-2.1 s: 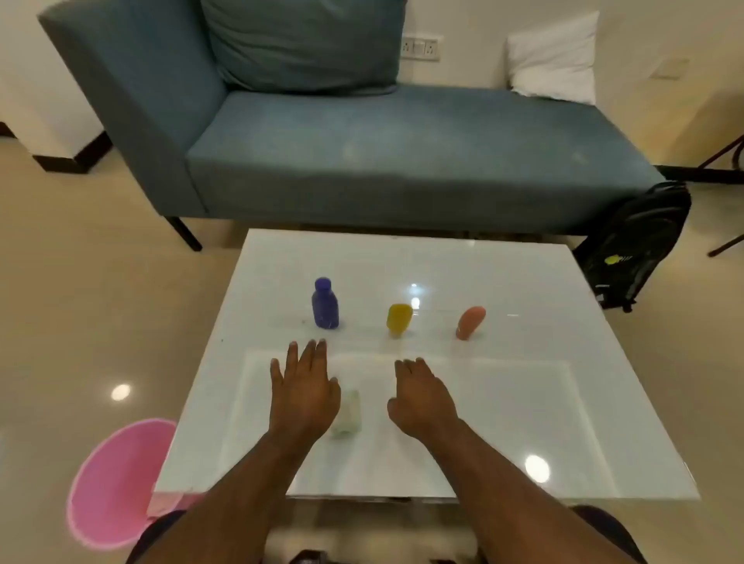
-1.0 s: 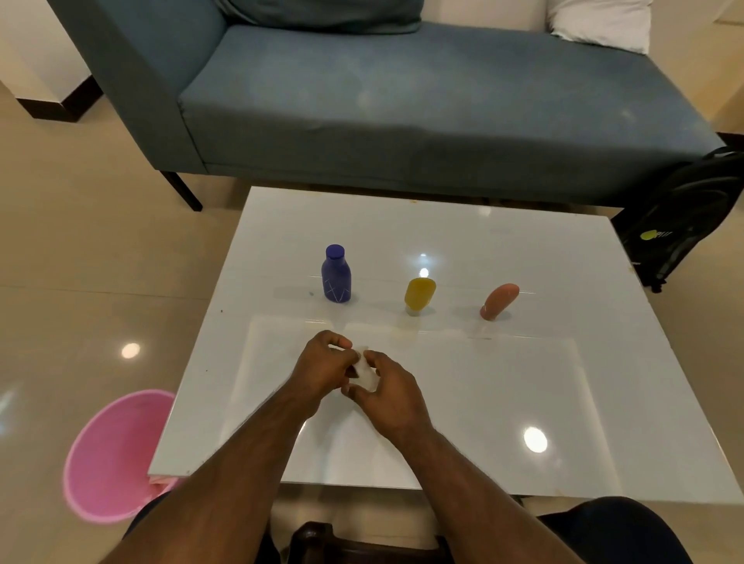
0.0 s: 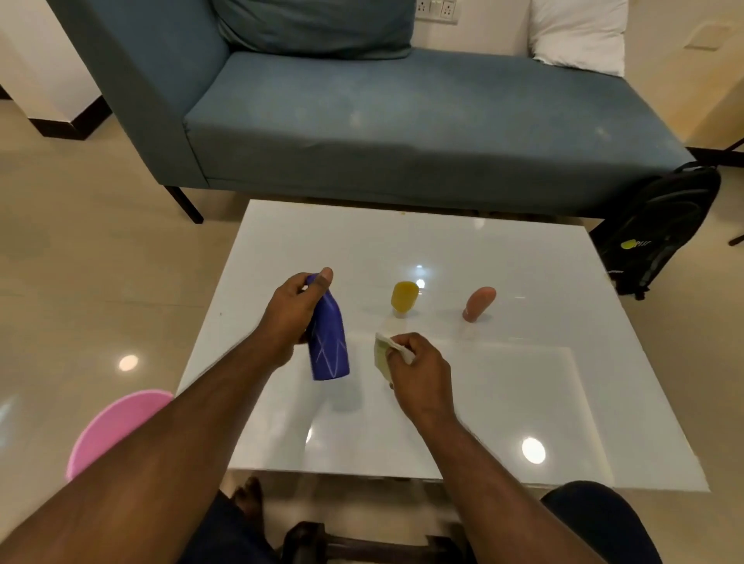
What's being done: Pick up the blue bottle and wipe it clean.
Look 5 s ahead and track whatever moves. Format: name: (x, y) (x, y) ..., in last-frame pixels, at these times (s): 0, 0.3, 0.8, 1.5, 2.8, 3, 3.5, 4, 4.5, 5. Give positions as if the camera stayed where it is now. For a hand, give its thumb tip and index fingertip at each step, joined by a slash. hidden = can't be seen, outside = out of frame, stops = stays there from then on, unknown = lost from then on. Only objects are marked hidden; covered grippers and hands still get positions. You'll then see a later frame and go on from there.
blue plastic bottle: (325, 334) (334, 401) (359, 469) (359, 481) (354, 489) (352, 487) (361, 483) (353, 487) (360, 488) (349, 481)
small white wipe: (386, 355) (376, 381) (367, 461) (354, 465) (351, 466) (350, 465) (368, 446) (346, 486) (369, 443) (335, 507)
left hand: (330, 276)/(327, 284) (337, 333)/(346, 354) (351, 416)/(384, 429) (316, 437)/(374, 427) (313, 447)/(370, 436) (314, 446)/(369, 435) (313, 443)/(369, 437) (309, 444)/(367, 430) (316, 446)/(372, 437) (305, 443)/(363, 425)
right hand: (386, 347)/(391, 345) (389, 384)/(383, 360) (384, 456)/(367, 422) (373, 474)/(356, 451) (366, 475)/(352, 439) (354, 486)/(338, 454) (376, 465)/(365, 423) (359, 498)/(343, 469) (385, 443)/(370, 423) (354, 508)/(337, 483)

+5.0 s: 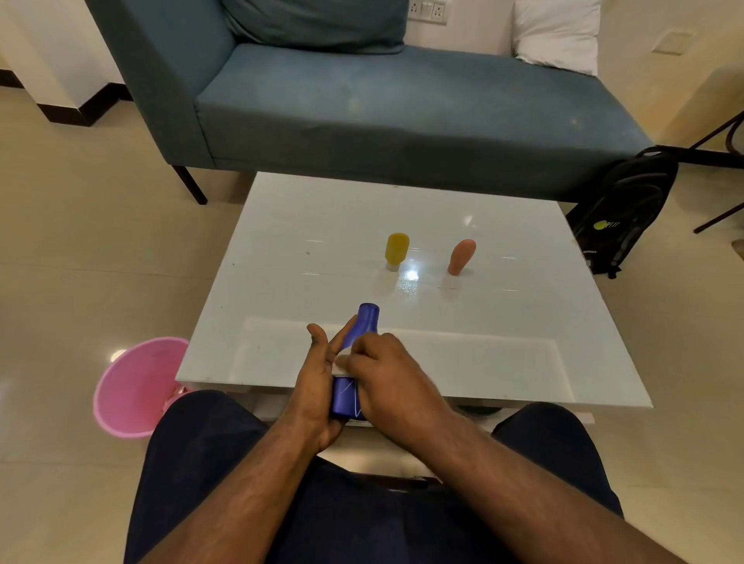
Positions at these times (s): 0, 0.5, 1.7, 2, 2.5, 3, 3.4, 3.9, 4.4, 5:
blue plastic bottle: (351, 364) (351, 369) (345, 357) (344, 355) (344, 355) (341, 357) (337, 353) (353, 360) stops
small white wipe: (342, 362) (348, 350) (357, 355) (357, 364) (333, 383) (350, 361) (335, 391) (359, 337) (348, 337) (356, 325)
left hand: (317, 327)/(363, 324) (314, 328)/(361, 325) (330, 327)/(365, 337) (328, 325)/(362, 335) (330, 327)/(364, 340) (328, 326)/(365, 339) (321, 325)/(355, 334) (342, 329)/(370, 338) (327, 327)/(370, 336) (323, 323)/(368, 335)
right hand: (356, 370)/(343, 354) (353, 361)/(343, 345) (367, 356)/(357, 349) (365, 372)/(351, 360) (345, 399)/(326, 385) (354, 382)/(338, 369) (352, 406)/(333, 392) (367, 340)/(359, 337) (355, 356)/(342, 343) (356, 345)/(347, 325)

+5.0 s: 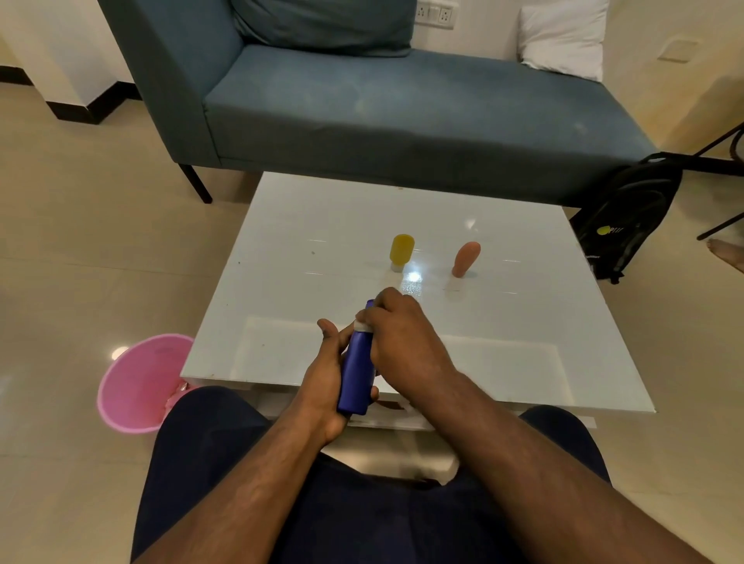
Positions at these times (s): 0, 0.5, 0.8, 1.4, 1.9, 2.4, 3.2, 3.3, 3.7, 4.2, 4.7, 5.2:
blue plastic bottle: (359, 362) (356, 360) (361, 360) (361, 358) (360, 359) (358, 360) (355, 357) (346, 356) (350, 360) (350, 344) (344, 355) (343, 354)
small white wipe: (363, 323) (357, 326) (366, 315) (370, 314) (374, 318) (371, 318) (365, 335) (347, 360) (360, 347) (338, 364) (343, 350) (347, 351)
left hand: (330, 321)/(373, 334) (351, 326)/(375, 336) (357, 329)/(375, 337) (352, 328)/(370, 335) (350, 328)/(373, 341) (352, 328)/(371, 342) (345, 325)/(372, 335) (330, 322)/(368, 331) (332, 322)/(370, 329) (342, 322)/(376, 344) (345, 326)/(373, 340) (337, 324)/(367, 340)
right hand: (362, 343)/(354, 324) (361, 333)/(355, 327) (369, 325)/(361, 318) (380, 321)/(368, 318) (386, 319)/(373, 315) (381, 327)/(367, 324) (370, 342)/(359, 337) (356, 375)/(343, 364) (358, 331)/(356, 328) (344, 384)/(339, 370) (352, 350)/(346, 335) (351, 370)/(342, 353)

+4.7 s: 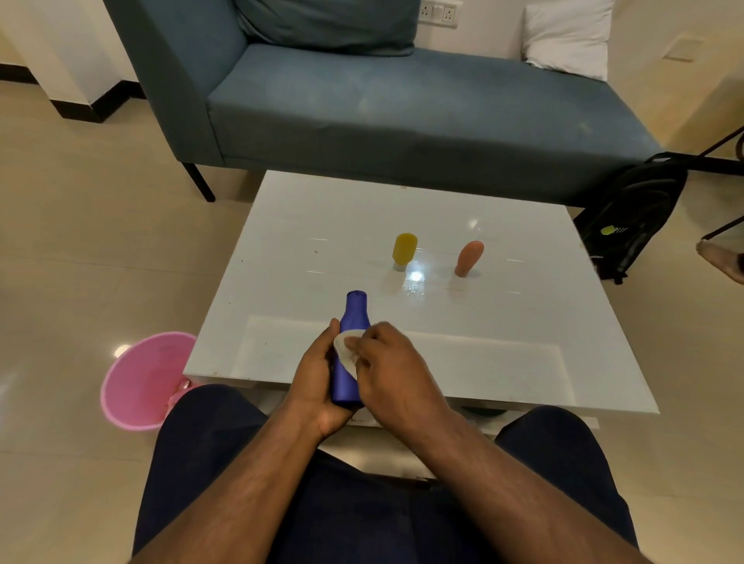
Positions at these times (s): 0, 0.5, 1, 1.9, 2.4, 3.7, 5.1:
small white wipe: (346, 349) (349, 349) (336, 381) (357, 352) (358, 346) (356, 322) (346, 334)
left hand: (348, 325)/(376, 339) (340, 323)/(370, 339) (325, 321)/(360, 330) (343, 325)/(365, 333) (347, 324)/(360, 322) (354, 325)/(379, 337) (349, 327)/(375, 335)
right hand: (355, 349)/(349, 333) (354, 368)/(345, 352) (353, 402)/(334, 385) (365, 347)/(365, 345) (367, 347)/(364, 343) (364, 333)/(352, 321) (353, 349)/(347, 329)

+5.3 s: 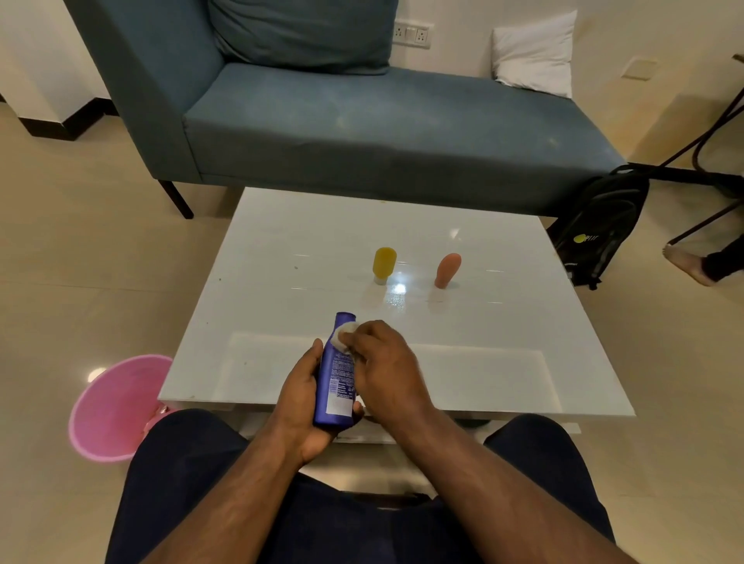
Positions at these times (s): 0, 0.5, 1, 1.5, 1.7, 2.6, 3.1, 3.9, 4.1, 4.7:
blue plastic bottle: (337, 374) (332, 359) (327, 371) (324, 369) (322, 369) (337, 369) (335, 366) (322, 367) (325, 366) (336, 369)
small white wipe: (342, 336) (316, 382) (327, 378) (331, 379) (332, 383) (349, 340) (347, 335) (325, 361) (329, 346) (342, 327)
left hand: (327, 345)/(359, 355) (308, 338)/(355, 355) (318, 340)/(356, 358) (312, 342)/(346, 357) (308, 342)/(342, 355) (327, 342)/(351, 349) (323, 342)/(344, 355) (313, 341)/(336, 350) (310, 335)/(346, 352) (326, 343)/(353, 358)
right hand: (343, 353)/(337, 337) (323, 413)/(310, 396) (345, 389)/(333, 373) (341, 393)/(331, 384) (349, 395)/(336, 386) (355, 339)/(349, 331) (355, 330)/(350, 326) (332, 359)/(325, 355) (333, 345)/(328, 342) (346, 335)/(339, 327)

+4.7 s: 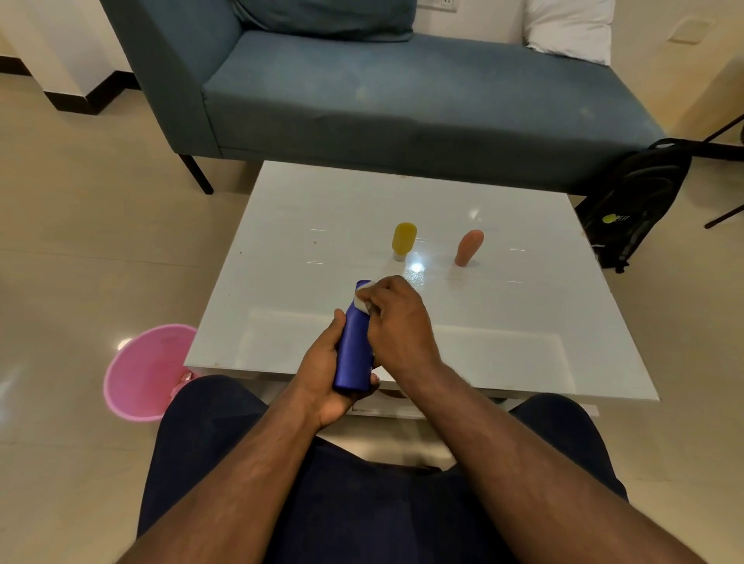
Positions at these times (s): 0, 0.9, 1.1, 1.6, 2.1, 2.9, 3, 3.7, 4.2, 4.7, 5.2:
blue plastic bottle: (356, 341) (347, 329) (347, 342) (338, 336) (337, 333) (353, 341) (351, 343) (351, 341) (353, 344) (335, 350) (324, 357)
small white wipe: (363, 299) (332, 357) (346, 332) (345, 344) (354, 354) (366, 316) (363, 313) (361, 293) (357, 299) (346, 338) (333, 352)
left hand: (346, 315)/(372, 331) (316, 311)/(356, 315) (326, 315)/(363, 321) (332, 310)/(365, 329) (325, 311)/(354, 317) (347, 318)/(366, 324) (346, 318)/(364, 325) (344, 313)/(364, 332) (349, 312)/(368, 332) (324, 319)/(345, 326) (316, 341)/(310, 340)
right hand: (367, 307)/(359, 299) (340, 370)/(329, 358) (345, 339)/(339, 328) (351, 352)/(339, 344) (366, 360)/(352, 351) (374, 315)/(365, 310) (371, 309)/(363, 306) (367, 295)/(359, 292) (362, 295)/(355, 294) (357, 338)/(343, 334) (349, 362)/(332, 352)

